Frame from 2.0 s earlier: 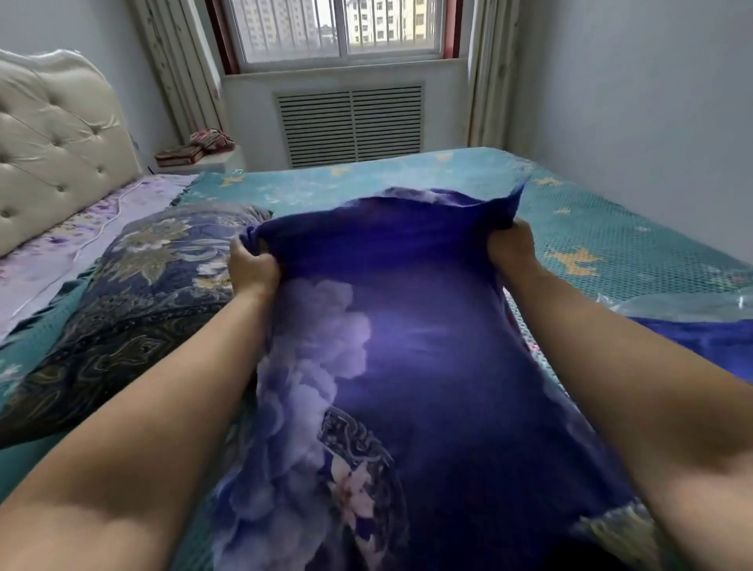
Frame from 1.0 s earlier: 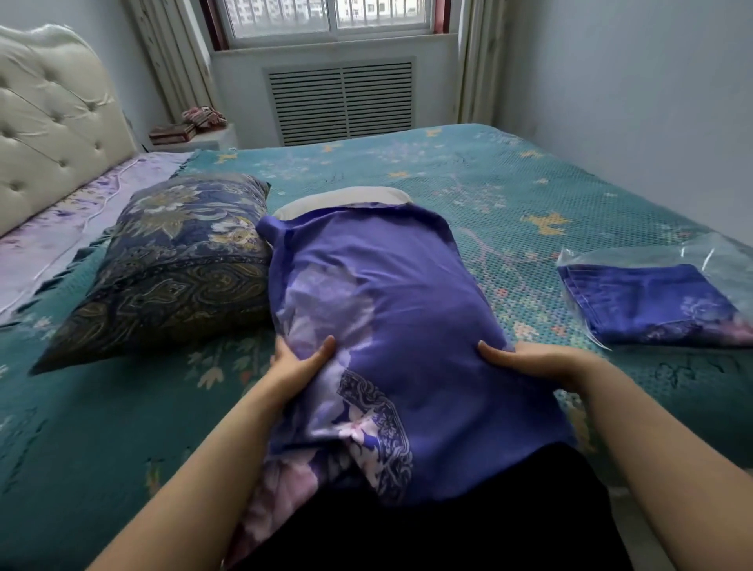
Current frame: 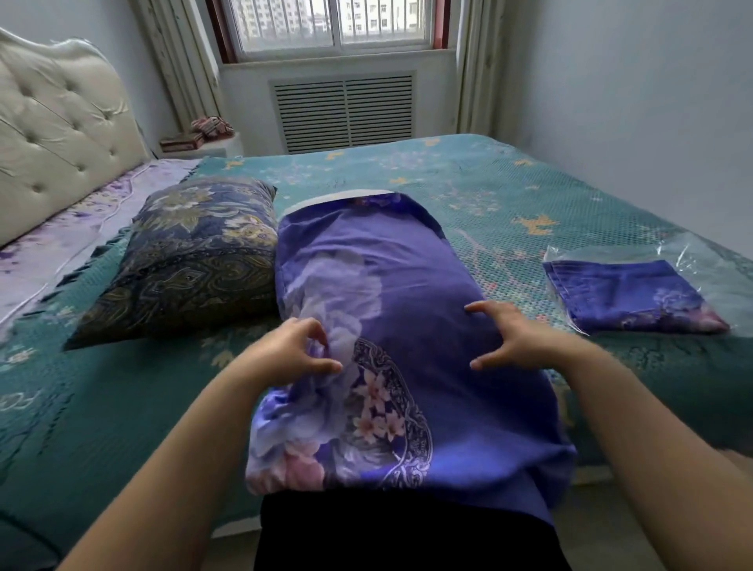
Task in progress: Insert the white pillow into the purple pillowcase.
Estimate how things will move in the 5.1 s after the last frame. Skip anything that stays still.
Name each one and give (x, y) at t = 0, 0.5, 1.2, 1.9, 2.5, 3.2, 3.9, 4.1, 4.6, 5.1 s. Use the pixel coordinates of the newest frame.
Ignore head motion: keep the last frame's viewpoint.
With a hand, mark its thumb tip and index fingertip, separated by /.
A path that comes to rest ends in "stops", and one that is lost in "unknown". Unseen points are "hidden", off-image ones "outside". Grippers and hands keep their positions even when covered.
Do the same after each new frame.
purple floral pillowcase: (394, 341) (397, 343) (391, 324) (393, 315) (394, 323) (392, 328) (389, 313) (382, 318) (385, 318) (379, 313)
left hand: (340, 367)/(326, 345) (312, 340)/(313, 341) (327, 341)/(308, 337) (328, 312)/(324, 325) (334, 283)/(331, 312) (300, 338)/(288, 336) (321, 318)/(303, 309) (282, 324)/(264, 335) (310, 295)/(327, 302) (303, 292)/(296, 304)
right hand: (470, 368)/(466, 314) (487, 303)/(492, 303) (477, 310)/(479, 307) (448, 288)/(452, 300) (455, 290)/(458, 305) (472, 333)/(482, 329) (455, 292)/(462, 302) (458, 326)/(458, 316) (497, 327)/(486, 333) (451, 300)/(449, 280)

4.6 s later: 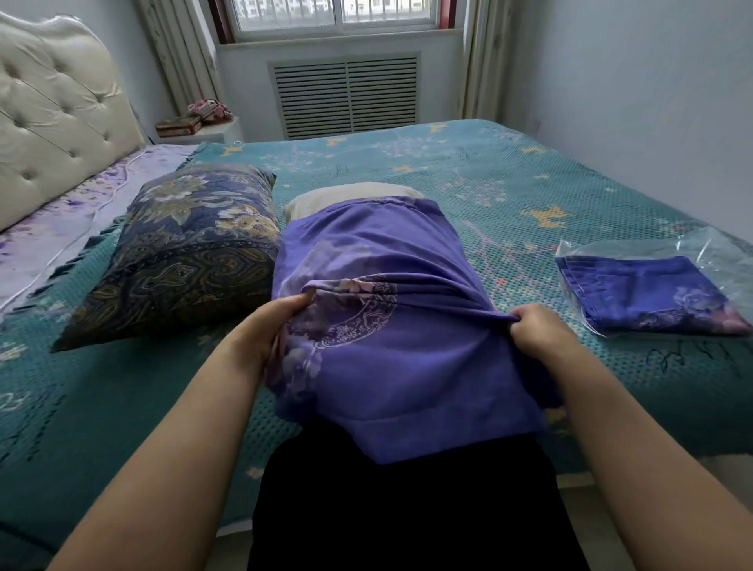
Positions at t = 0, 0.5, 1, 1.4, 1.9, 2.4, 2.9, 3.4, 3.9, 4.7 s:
purple floral pillowcase: (394, 318) (388, 313) (383, 319) (383, 306) (389, 311) (432, 276) (394, 319) (406, 323) (405, 318) (410, 301)
white pillow: (351, 193) (352, 190) (351, 194) (353, 194) (357, 194) (422, 134) (379, 225) (388, 219) (390, 214) (387, 210)
left hand: (315, 294)/(332, 301) (307, 289)/(299, 303) (299, 336)/(276, 338) (286, 272)/(284, 285) (368, 316)/(331, 320) (397, 267)/(410, 277) (339, 315)/(310, 303) (363, 319)/(349, 307) (355, 353)/(355, 342) (354, 287)/(327, 306)
right hand: (513, 329)/(501, 335) (465, 301)/(463, 279) (444, 304)/(451, 286) (449, 293)/(456, 298) (460, 309)/(448, 332) (365, 222)/(356, 214) (378, 349)/(388, 288) (474, 344)/(488, 328) (482, 318)/(486, 316) (509, 270)/(504, 274)

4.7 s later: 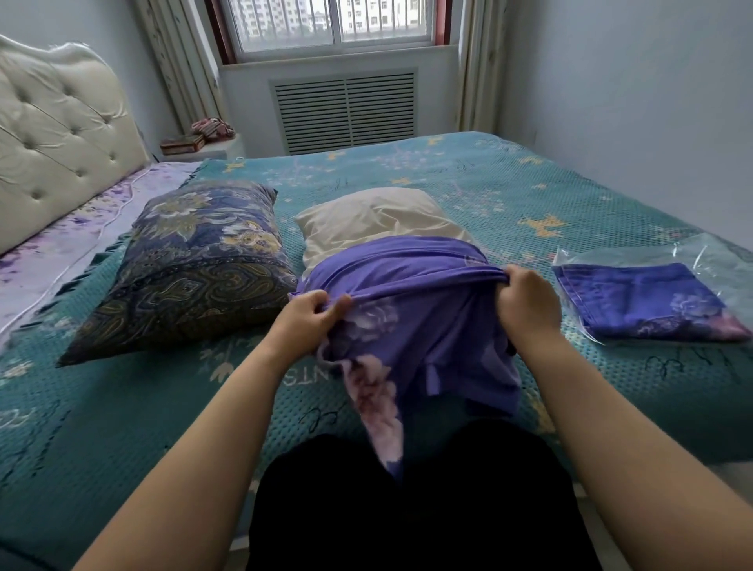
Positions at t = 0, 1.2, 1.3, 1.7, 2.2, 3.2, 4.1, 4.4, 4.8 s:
purple floral pillowcase: (406, 312) (397, 326) (393, 330) (393, 324) (387, 345) (384, 342) (392, 339) (387, 353) (393, 352)
white pillow: (382, 224) (381, 233) (380, 235) (377, 229) (377, 237) (379, 238) (380, 244) (384, 254) (385, 253)
left hand: (351, 299)/(325, 318) (316, 326)/(331, 331) (314, 321)/(313, 331) (315, 307)/(329, 304) (320, 338)/(282, 326) (323, 298)/(320, 318) (313, 288)/(319, 300) (309, 310)/(316, 324) (319, 303)/(321, 315)
right hand: (503, 280)/(498, 284) (445, 297)/(454, 305) (449, 305)/(475, 316) (464, 297)/(458, 303) (451, 302)/(449, 296) (450, 303)/(447, 299) (460, 309)/(473, 328) (445, 306)/(445, 326) (438, 321)/(445, 323)

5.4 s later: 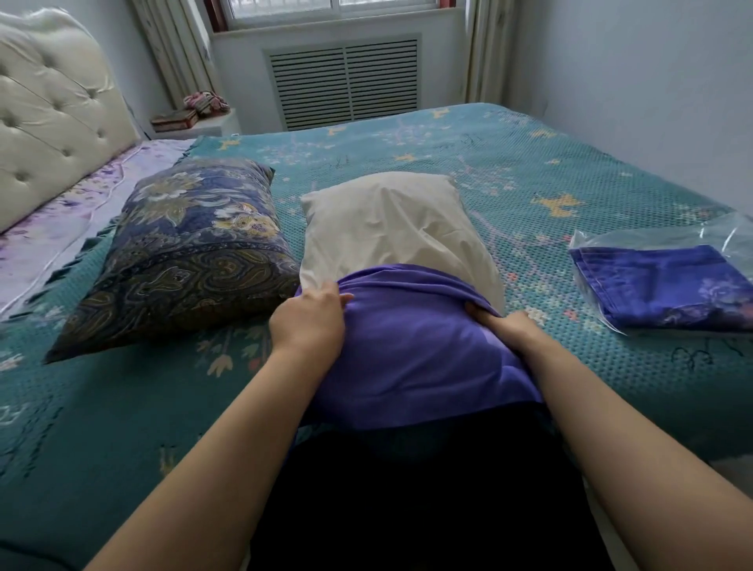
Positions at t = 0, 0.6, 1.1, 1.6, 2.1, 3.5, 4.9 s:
purple floral pillowcase: (412, 344) (461, 264) (398, 310) (415, 310) (393, 311) (353, 340) (378, 308)
white pillow: (398, 238) (383, 101) (368, 185) (381, 187) (378, 194) (398, 213) (586, 308)
left hand: (343, 288)/(324, 287) (381, 273)/(430, 276) (312, 322)/(319, 321) (363, 314)/(357, 303) (311, 306)/(312, 324) (224, 335)/(222, 358) (284, 339)/(295, 366)
right hand: (458, 302)/(491, 322) (378, 204)/(404, 206) (398, 313)/(406, 277) (501, 311)/(493, 294) (441, 290)/(452, 279) (421, 265)/(431, 271) (408, 344)/(407, 352)

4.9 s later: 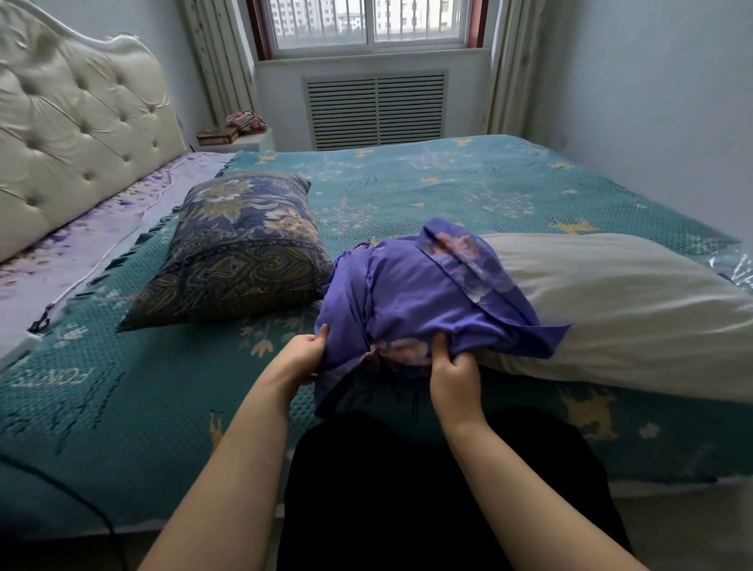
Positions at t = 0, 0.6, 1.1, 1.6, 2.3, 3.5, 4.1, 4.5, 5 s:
purple floral pillowcase: (412, 300) (420, 287) (436, 314) (429, 322) (449, 327) (452, 325) (467, 321) (457, 326) (469, 334)
white pillow: (594, 306) (635, 306) (707, 333) (636, 311) (656, 322) (633, 315) (639, 312) stops
left hand: (328, 323)/(334, 348) (279, 281)/(293, 287) (328, 291)/(314, 304) (396, 322)/(380, 337) (378, 392)/(356, 393) (357, 357)/(353, 390) (354, 379)/(346, 398) (357, 384)/(319, 339) (359, 368)/(340, 357)
right hand: (439, 329)/(435, 338) (533, 310)/(529, 305) (581, 243)/(598, 215) (486, 288)/(511, 270) (405, 383)/(431, 417) (398, 367)/(406, 390) (367, 323)/(381, 311) (389, 281)/(398, 291) (443, 290)/(437, 305)

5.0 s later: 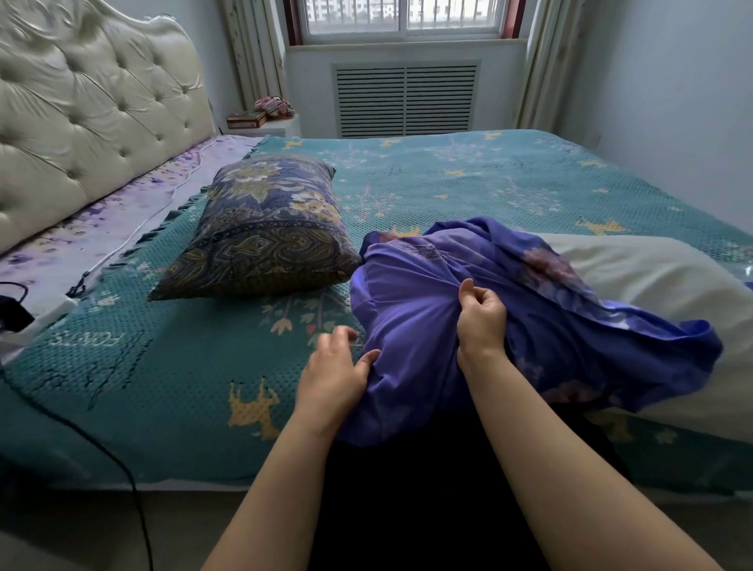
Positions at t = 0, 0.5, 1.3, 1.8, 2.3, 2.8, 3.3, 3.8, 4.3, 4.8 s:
purple floral pillowcase: (488, 324) (491, 322) (490, 319) (495, 308) (475, 282) (445, 316) (455, 339) (471, 340) (467, 336) (467, 345)
white pillow: (653, 304) (653, 304) (653, 304) (707, 330) (718, 339) (741, 355) (718, 347) (691, 332) (692, 306) (668, 294)
left hand: (377, 349)/(359, 338) (404, 373)/(368, 351) (381, 357)/(362, 370) (369, 314)/(371, 327) (332, 236)/(334, 246) (329, 291)/(330, 303) (340, 347)/(331, 342) (419, 262)/(400, 264) (430, 242)/(401, 223) (472, 287)/(465, 293)
right hand: (465, 278)/(458, 293) (428, 284)/(439, 294) (456, 379)/(463, 385) (591, 331)/(612, 362) (528, 300)/(521, 303) (639, 305)/(679, 311) (580, 271)/(576, 273) (577, 300)/(588, 292) (507, 252)/(524, 244) (484, 235)/(505, 237)

